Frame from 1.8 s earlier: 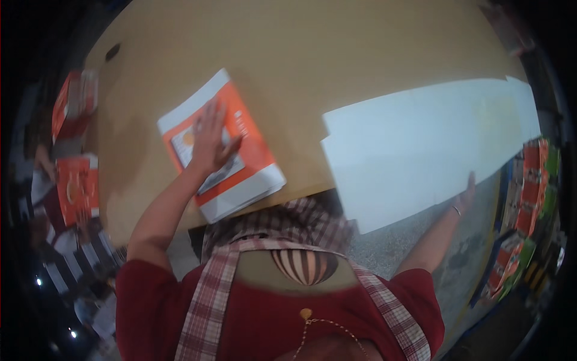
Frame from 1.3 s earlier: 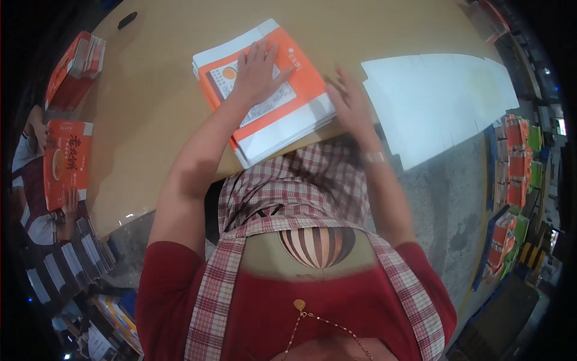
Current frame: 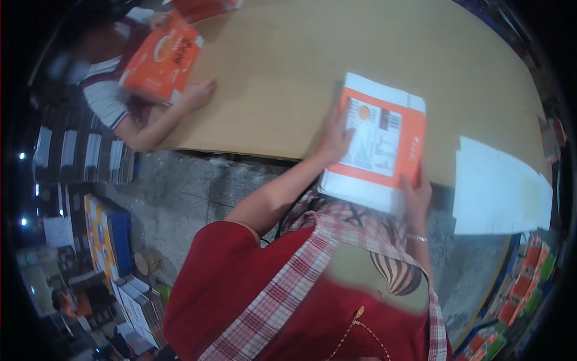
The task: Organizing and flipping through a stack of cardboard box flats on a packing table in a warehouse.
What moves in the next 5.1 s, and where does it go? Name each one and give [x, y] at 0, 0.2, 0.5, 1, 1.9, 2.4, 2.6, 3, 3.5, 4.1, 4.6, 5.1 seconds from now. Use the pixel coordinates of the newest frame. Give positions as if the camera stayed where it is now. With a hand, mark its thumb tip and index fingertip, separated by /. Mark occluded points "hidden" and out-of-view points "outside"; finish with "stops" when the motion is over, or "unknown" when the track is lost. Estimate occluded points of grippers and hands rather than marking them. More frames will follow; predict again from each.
stack of folded orange box flats: [376, 144] [377, 143] [373, 143] [370, 139] [365, 175] [370, 146] [370, 149] [373, 149] [371, 148] [325, 160] hidden hidden
orange and white box flat: hidden hidden hidden hidden hidden hidden hidden hidden [462, 150] [378, 139] [377, 152] [381, 155]
left hand: [351, 131]/[346, 100] [353, 135]/[347, 103] [349, 128]/[342, 101] [310, 127]/[325, 121] [291, 129]/[309, 124] [336, 151]/[330, 123] [344, 146]/[343, 112] [372, 154]/[380, 131] [369, 143]/[369, 117] [352, 120]/[348, 97] [362, 126]/[362, 112] [383, 139]/[384, 117]
right hand: [404, 175]/[422, 158] [405, 176]/[424, 159] [409, 171]/[421, 156] [408, 159]/[416, 147] [419, 185]/[408, 178] [404, 176]/[410, 162] [401, 180]/[409, 166] [443, 214]/[467, 182] [493, 195]/[511, 166] [403, 173]/[419, 150] [390, 174]/[412, 155] [441, 156]/[431, 139]

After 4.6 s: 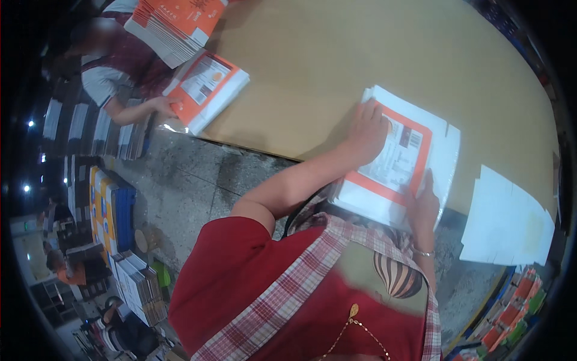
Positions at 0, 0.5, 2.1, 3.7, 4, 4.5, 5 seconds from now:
orange and white box flat: [397, 161] [401, 165] [348, 171] hidden hidden hidden hidden
orange and white box flat: hidden hidden [422, 167] [392, 164] [389, 162] [389, 165] [353, 155]
orange and white box flat: hidden hidden hidden hidden hidden [511, 223] [427, 162]
left hand: [383, 130]/[386, 114] [403, 147]/[407, 124] [401, 113]/[404, 114] [414, 144]/[413, 118] [415, 152]/[427, 135] [415, 153]/[425, 135] [406, 117]/[405, 102]
right hand: [405, 185]/[431, 169] [461, 176]/[453, 155] [458, 212]/[479, 184] [445, 175]/[449, 156] [403, 181]/[424, 161] [472, 244]/[483, 214] [446, 213]/[468, 182]

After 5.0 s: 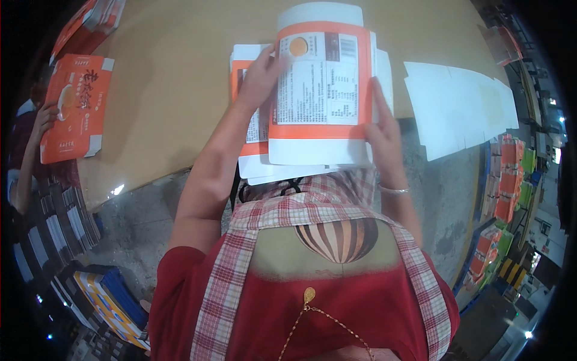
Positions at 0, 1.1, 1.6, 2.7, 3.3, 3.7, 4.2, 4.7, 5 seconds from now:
orange and white box flat: [325, 88] [297, 106] [291, 109] [250, 125] hidden hidden hidden hidden hidden
orange and white box flat: hidden hidden hidden [319, 98] [298, 109] [291, 109] [291, 109] [293, 108] [280, 108]
orange and white box flat: hidden hidden hidden hidden hidden hidden hidden [454, 100] [384, 85]
left hand: [282, 58]/[278, 46] [307, 92]/[300, 66] [315, 97]/[318, 72] [284, 72]/[273, 55] [291, 85]/[291, 60] [305, 93]/[299, 66] [315, 96]/[313, 69] [321, 101]/[312, 68] [310, 81]/[301, 55]
right hand: [372, 124]/[380, 84] [355, 98]/[354, 75] [338, 152]/[339, 125] [361, 127]/[369, 101] [333, 127]/[338, 102] [335, 103]/[329, 75] [320, 163]/[324, 129] [428, 133]/[418, 101] [442, 126]/[440, 81]

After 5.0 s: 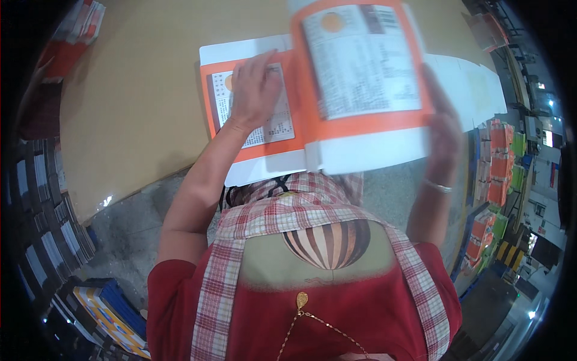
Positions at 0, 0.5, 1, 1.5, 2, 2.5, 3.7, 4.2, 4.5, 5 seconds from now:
orange and white box flat: [255, 108] [221, 106] hidden hidden hidden hidden hidden hidden hidden hidden
orange and white box flat: [362, 77] [301, 91] [276, 105] [265, 107] [264, 106] [269, 115] [268, 112] [268, 114] [255, 119] [228, 129]
orange and white box flat: hidden hidden hidden hidden hidden hidden hidden hidden [447, 95] [297, 90]
left hand: [284, 78]/[274, 51] [268, 76]/[246, 45] [236, 87]/[244, 57] [276, 87]/[267, 62] [224, 51]/[205, 32] [212, 48]/[219, 50] [280, 114]/[275, 81] [276, 112]/[273, 79] unknown
right hand: [427, 116]/[422, 69] [339, 128]/[355, 97] [299, 138]/[315, 101] [308, 90]/[308, 64] [297, 103]/[299, 76] [308, 112]/[306, 82] [295, 92]/[301, 66] [362, 134]/[364, 107] [414, 126]/[406, 95] [361, 127]/[366, 80]

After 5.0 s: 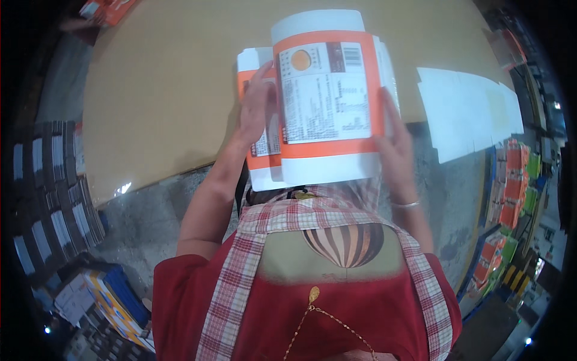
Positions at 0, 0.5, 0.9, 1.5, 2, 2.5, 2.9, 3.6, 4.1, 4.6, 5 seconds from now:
orange and white box flat: [327, 97] [326, 106] [307, 114] [300, 113] [299, 115] [299, 114] [299, 114] [256, 120] [256, 120] hidden hidden
orange and white box flat: hidden hidden hidden hidden hidden hidden [463, 108] [326, 89] [318, 98] [298, 109] [288, 111]
left hand: [270, 88]/[274, 69] [279, 97]/[263, 62] [279, 99]/[284, 66] [317, 106]/[312, 77] [322, 110]/[326, 84] unknown
right hand: [384, 135]/[391, 91] [352, 139]/[370, 102] [330, 148]/[345, 110] [334, 95]/[334, 66] [355, 161]/[360, 129] [436, 133]/[433, 99] [428, 129]/[424, 102] [378, 134]/[383, 94] [351, 133]/[366, 103] [342, 126]/[355, 99] [322, 103]/[328, 75]

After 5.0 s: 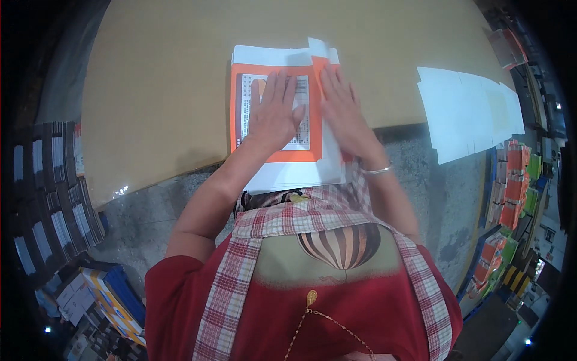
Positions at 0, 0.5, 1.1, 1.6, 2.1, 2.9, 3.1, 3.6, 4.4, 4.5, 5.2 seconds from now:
orange and white box flat: [288, 116] [289, 118] [293, 118] [252, 121] hidden hidden hidden hidden hidden hidden hidden
orange and white box flat: hidden hidden [436, 94] [319, 110] [299, 116] [287, 118] [289, 116] [295, 115] [289, 116] [285, 115] [253, 109]
orange and white box flat: hidden hidden hidden hidden hidden hidden hidden [450, 111] [401, 106] [388, 106] [320, 109]
left hand: [301, 106]/[291, 76] [310, 114]/[312, 89] [310, 112]/[311, 87] [287, 91]/[273, 75] [263, 99]/[256, 69] [300, 108]/[292, 79] [313, 112]/[314, 84] [325, 117]/[320, 83] [321, 109]/[312, 77] [319, 106]/[308, 74] [285, 96]/[264, 62]
right hand: [323, 108]/[329, 78] [381, 146]/[380, 126] [469, 135]/[468, 96] [360, 139]/[367, 109] [321, 140]/[336, 107] [303, 114]/[324, 80] [324, 173]/[336, 140] [418, 146]/[407, 112] [449, 143]/[466, 94] [443, 142]/[460, 91] [354, 147]/[373, 114]

